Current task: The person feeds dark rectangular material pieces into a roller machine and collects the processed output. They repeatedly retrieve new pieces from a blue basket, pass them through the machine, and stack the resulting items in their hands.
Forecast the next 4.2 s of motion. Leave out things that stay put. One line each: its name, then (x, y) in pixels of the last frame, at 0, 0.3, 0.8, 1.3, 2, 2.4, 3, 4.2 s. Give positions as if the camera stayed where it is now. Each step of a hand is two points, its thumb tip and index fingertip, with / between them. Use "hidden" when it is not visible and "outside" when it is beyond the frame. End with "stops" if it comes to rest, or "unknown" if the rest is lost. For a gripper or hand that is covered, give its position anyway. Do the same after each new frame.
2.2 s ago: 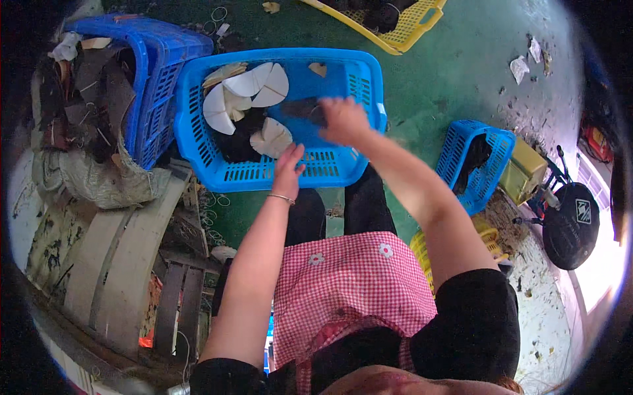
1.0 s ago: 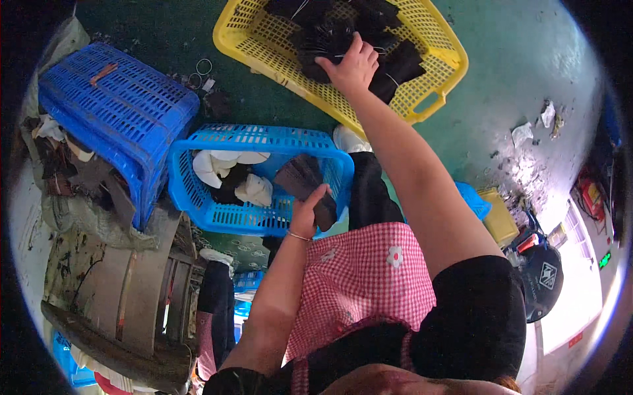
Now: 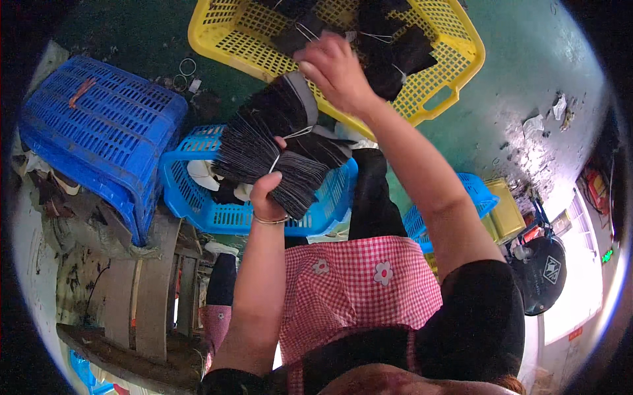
small bundle of dark pieces: (322, 150) (312, 175) (329, 360) outside (193, 392) stops
large fanned bundle of black pieces: (269, 148) (261, 170) (312, 343) outside (189, 358) (193, 390) stops
stack of dark grey pieces: (299, 35) (312, 43) (390, 313) outside (203, 394) (211, 390) (210, 378) (205, 377)
white rubber band: (307, 32) hidden hidden hidden hidden (218, 360) (213, 347) (210, 347)
left hand: (276, 181)/(286, 141) (266, 199)/(275, 159) (325, 347)/(333, 322) outside (188, 354)/(187, 348) (208, 391)/(197, 382) (210, 379)/(201, 372) (204, 377)/(196, 370)
right hand: (307, 78)/(297, 52) (327, 62)/(313, 24) (384, 332)/(388, 285) outside outside/(192, 392) (189, 389)/(190, 382) (176, 376)/(179, 377) (156, 377)/(152, 374)

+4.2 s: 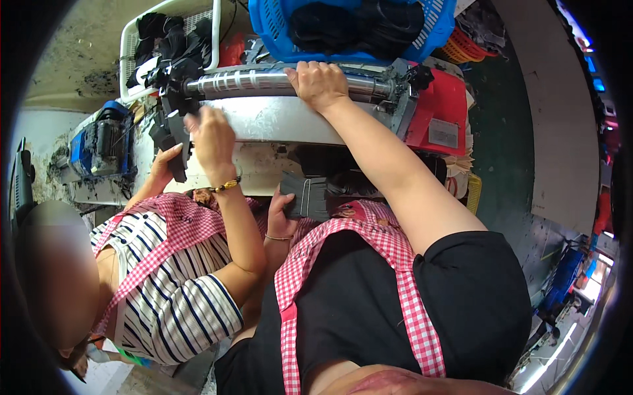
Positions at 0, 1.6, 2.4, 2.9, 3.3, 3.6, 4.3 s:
stack of dark grey pieces: (305, 197) hidden hidden hidden hidden hidden (309, 219)
left hand: (291, 196)/(294, 177) (383, 100)/(377, 96) (329, 118)/(325, 85) (307, 187)/(314, 158) (288, 195)/(298, 159) (300, 205)/(285, 170) (330, 234)/(293, 207)

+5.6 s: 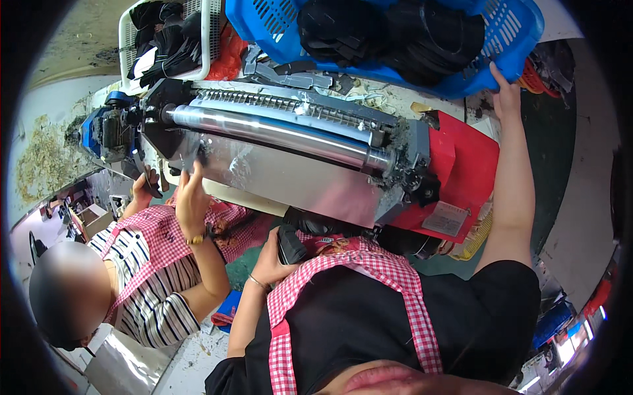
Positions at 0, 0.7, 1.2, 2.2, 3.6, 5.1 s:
stack of dark grey pieces: (290, 245) (284, 246) (289, 244) (295, 243) (290, 238) (276, 264)
blue basket with black fabric bundles: (386, 38) (414, 47) (430, 48) (442, 56) (398, 44) (376, 104)
left hand: (301, 264)/(283, 227) (298, 266)/(278, 229) (301, 264)/(283, 224) (305, 263)/(292, 226) (299, 260)/(283, 216) (274, 287)/(308, 254)
right hand: (492, 66)/(496, 60) (511, 94)/(519, 88) (535, 112)/(540, 102) (544, 123)/(549, 113) (519, 88)/(519, 79) (294, 293)/(295, 291)

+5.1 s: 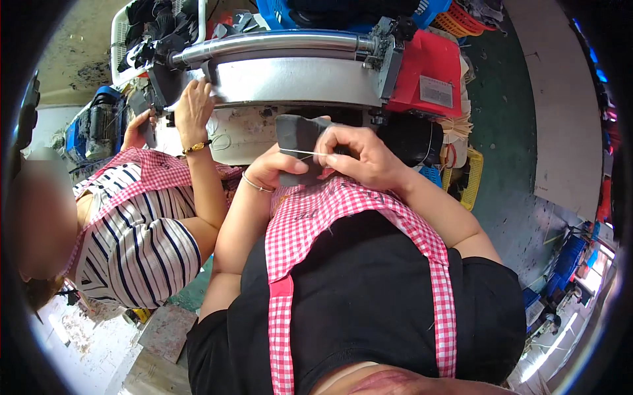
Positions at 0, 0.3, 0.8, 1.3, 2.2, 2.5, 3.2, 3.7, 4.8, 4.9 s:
stack of dark grey pieces: (300, 148) (345, 145) (312, 163) (322, 221) (358, 230) (337, 219) (303, 164) (280, 141) (308, 99) (311, 107)
white rubber band: (303, 152) (347, 111) (350, 168) hidden hidden hidden hidden hidden hidden hidden
left hand: (303, 172)/(331, 135) (335, 180)/(349, 119) (304, 192)/(300, 149) (323, 239)/(317, 209) (362, 243)/(361, 217) (348, 242)/(342, 202) (312, 197)/(315, 138) (294, 168)/(293, 118) (320, 97)/(289, 85) (313, 98)/(307, 90)
right hand: (331, 162)/(331, 160) (382, 83)/(379, 92) (387, 164)/(398, 154) (388, 42)/(411, 28) (404, 8)/(410, 3) (359, 102)/(343, 79) (387, 22)/(402, 21) (264, 40)/(275, 10) (320, 120)/(316, 82) (327, 121)/(319, 88)

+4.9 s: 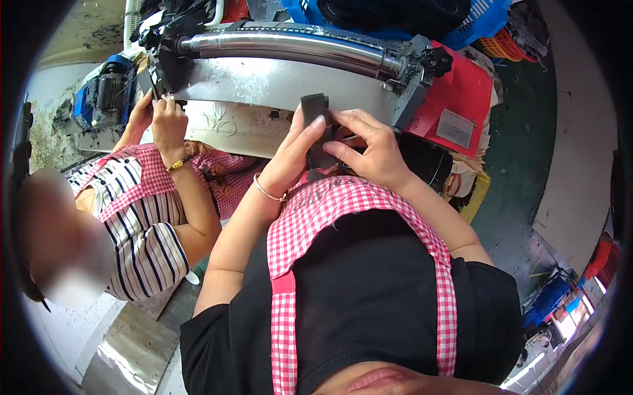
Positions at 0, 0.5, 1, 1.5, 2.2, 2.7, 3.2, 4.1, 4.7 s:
stack of dark grey pieces: (318, 128) (320, 139) (327, 122) (313, 140) (299, 141) (298, 140) (299, 121) (307, 119) (305, 118)
left hand: (321, 121)/(318, 102) (334, 149)/(335, 118) (337, 131)/(316, 93) (317, 151)/(338, 122) (306, 157)/(324, 117) (312, 151)/(317, 106) (310, 118)/(293, 100) (308, 112)/(312, 110) (307, 110)/(312, 109)
right hand: (330, 149)/(329, 111) (341, 150)/(330, 125) (334, 142)/(332, 134) (451, 111)/(468, 115) (374, 140)/(378, 142) (378, 147)/(394, 158) (307, 139)/(311, 125) (320, 121)/(319, 120) (326, 114)/(329, 104)

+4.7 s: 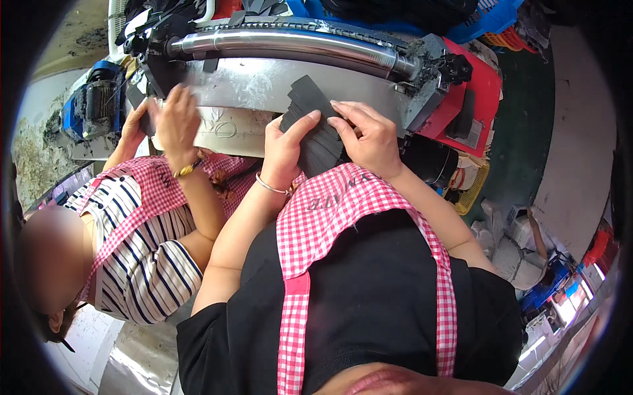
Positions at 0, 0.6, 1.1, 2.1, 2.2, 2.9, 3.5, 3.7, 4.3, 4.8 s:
stack of dark grey pieces: (313, 123) (307, 131) (303, 126) (298, 123) (297, 124) stops
left hand: (315, 115)/(319, 112) (307, 116)/(315, 113) (300, 113)/(305, 112) (294, 109)/(299, 108) (295, 109)/(300, 107) (298, 115)/(302, 111) (300, 112)/(304, 109) (300, 113)/(304, 110) (298, 109)/(300, 106) (296, 110)/(298, 106)
right hand: (335, 119)/(337, 107) (335, 106)/(340, 112) (321, 115)/(326, 108) (315, 119)/(321, 98) (315, 119)/(321, 98) (323, 93)/(327, 100) (320, 113)/(324, 104) (332, 88)/(327, 98) (315, 109)/(319, 109) (324, 89)/(328, 97)

